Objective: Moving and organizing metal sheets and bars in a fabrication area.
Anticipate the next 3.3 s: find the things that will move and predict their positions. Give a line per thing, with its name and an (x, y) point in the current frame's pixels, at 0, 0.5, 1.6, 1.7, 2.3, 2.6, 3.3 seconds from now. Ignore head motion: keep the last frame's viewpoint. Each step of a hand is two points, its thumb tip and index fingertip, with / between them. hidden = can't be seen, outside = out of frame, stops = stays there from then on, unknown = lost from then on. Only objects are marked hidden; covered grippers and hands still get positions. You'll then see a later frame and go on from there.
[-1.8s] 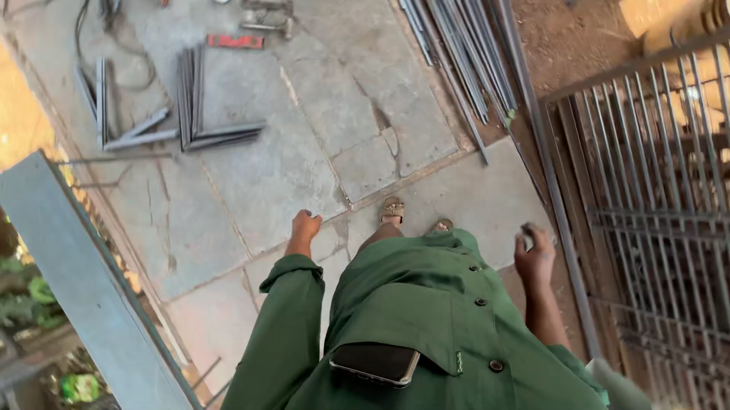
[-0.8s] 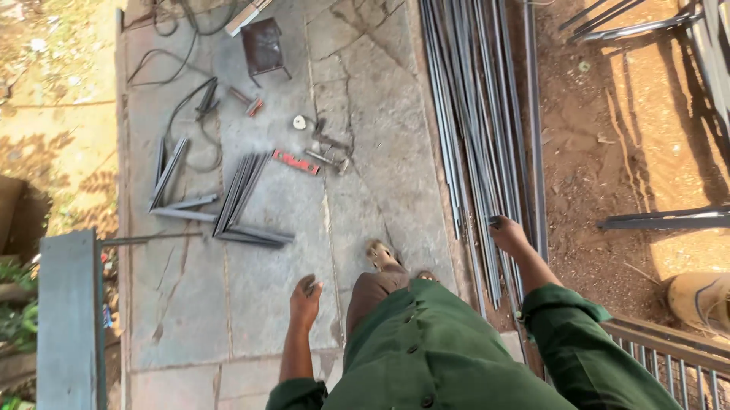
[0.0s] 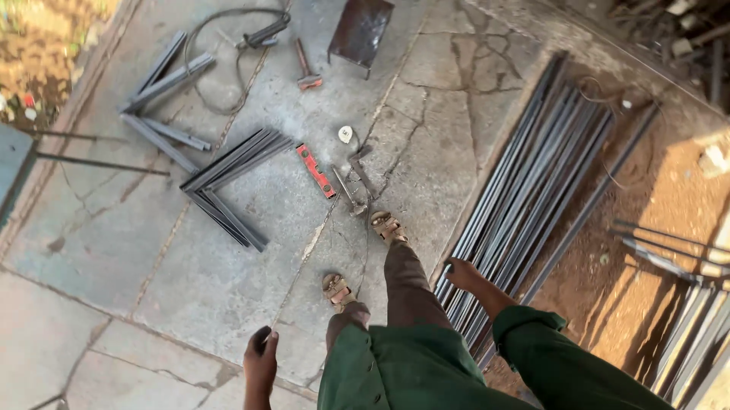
steel claw hammer: (347, 192) (347, 192) (348, 277) (342, 293) (392, 406) outside outside
left hand: (273, 333)/(266, 328) (378, 325)/(365, 328) (377, 288)/(361, 295) (369, 289)/(363, 294) (403, 369)/(417, 365) (429, 402)/(435, 391) outside
right hand: (444, 273)/(447, 261) (375, 146)/(360, 128) (349, 244)/(343, 244) (332, 262)/(329, 263) (242, 339)/(238, 331) outside outside

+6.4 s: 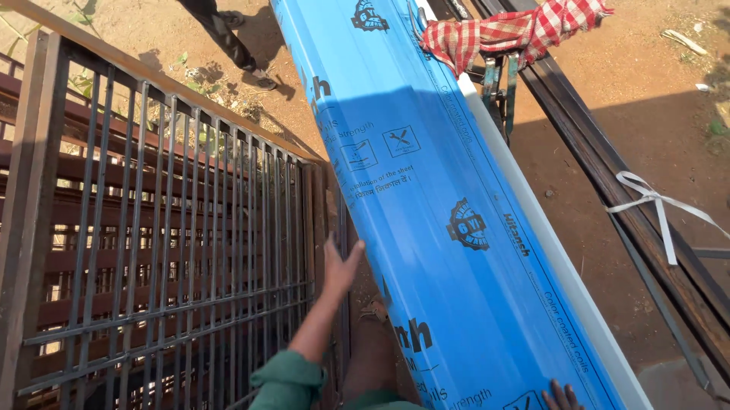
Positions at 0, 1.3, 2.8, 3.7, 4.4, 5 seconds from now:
blue and white corrugated metal sheet: (445, 205) (522, 315) (558, 347) (553, 344) stops
left hand: (363, 240)/(329, 226) outside/(455, 402) outside stops

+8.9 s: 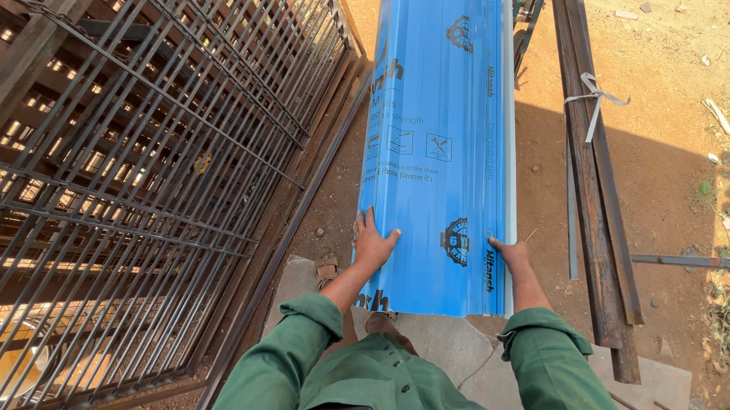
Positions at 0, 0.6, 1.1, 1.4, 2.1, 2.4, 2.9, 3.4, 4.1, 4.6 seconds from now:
right hand: (490, 240)/(509, 249) (490, 238)/(508, 250) (485, 236)/(513, 234) (482, 239)/(526, 231) (482, 238)/(525, 228) (481, 240)/(523, 229) (480, 241)/(521, 232) (479, 241)/(518, 231) (478, 240)/(517, 233) (490, 248)/(524, 244)

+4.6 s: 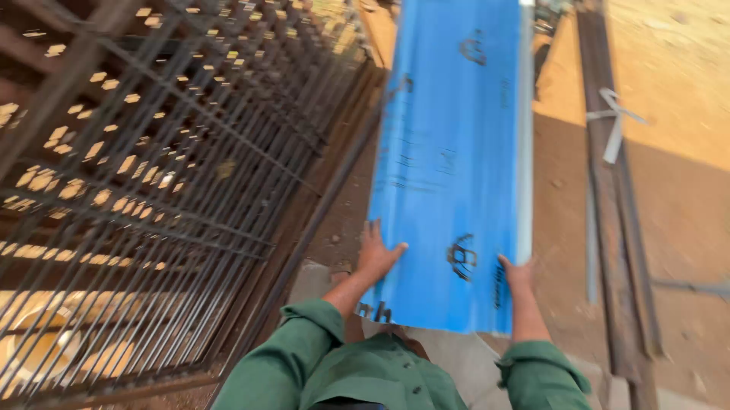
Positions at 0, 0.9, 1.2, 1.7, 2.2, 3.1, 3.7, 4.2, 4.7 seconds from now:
blue and white corrugated metal sheet: (456, 165) (473, 144) (453, 137) (473, 160) (455, 170) (464, 166) (455, 163) (459, 167) (455, 110)
left hand: (408, 249)/(378, 220) outside (290, 409)/outside (279, 361)/(270, 360) (297, 355)/(283, 350) (420, 279)/(387, 239) (411, 275)/(383, 236) (412, 278)/(386, 240) (392, 269)/(366, 236)
right hand: (501, 257)/(536, 254) (505, 238)/(546, 228) (493, 227)/(531, 218) (503, 246)/(542, 244) (495, 254)/(535, 254) (510, 267)/(527, 261) (502, 269)/(554, 268) (503, 280)/(531, 281) (485, 263)/(536, 258)

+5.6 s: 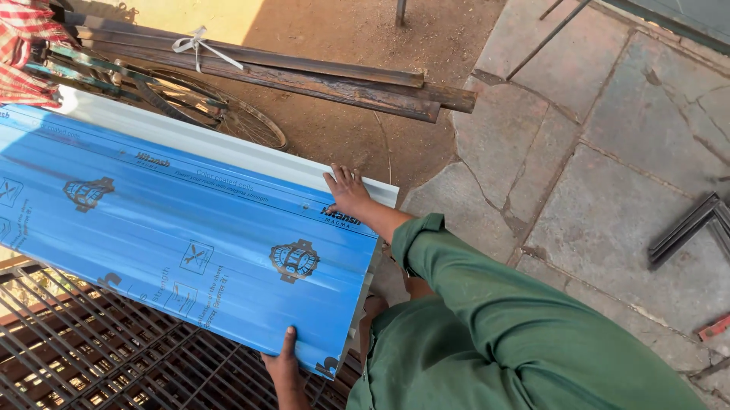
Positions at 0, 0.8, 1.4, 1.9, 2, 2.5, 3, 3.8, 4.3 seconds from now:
blue and white corrugated metal sheet: (177, 222) (198, 238) (192, 242) (187, 261) (180, 269) (132, 315) (148, 311) (138, 338) (145, 297)
left hand: (292, 328)/(267, 334) (288, 326)/(264, 331) (288, 330)/(279, 335) (276, 358)/(287, 355) (269, 364)/(284, 357) outside outside outside outside
right hand: (329, 215)/(327, 170) (349, 214)/(361, 175) (345, 220)/(337, 172) (301, 273)/(299, 251) (276, 296)/(274, 274) outside outside (350, 224)/(372, 217) (335, 222)/(334, 231)

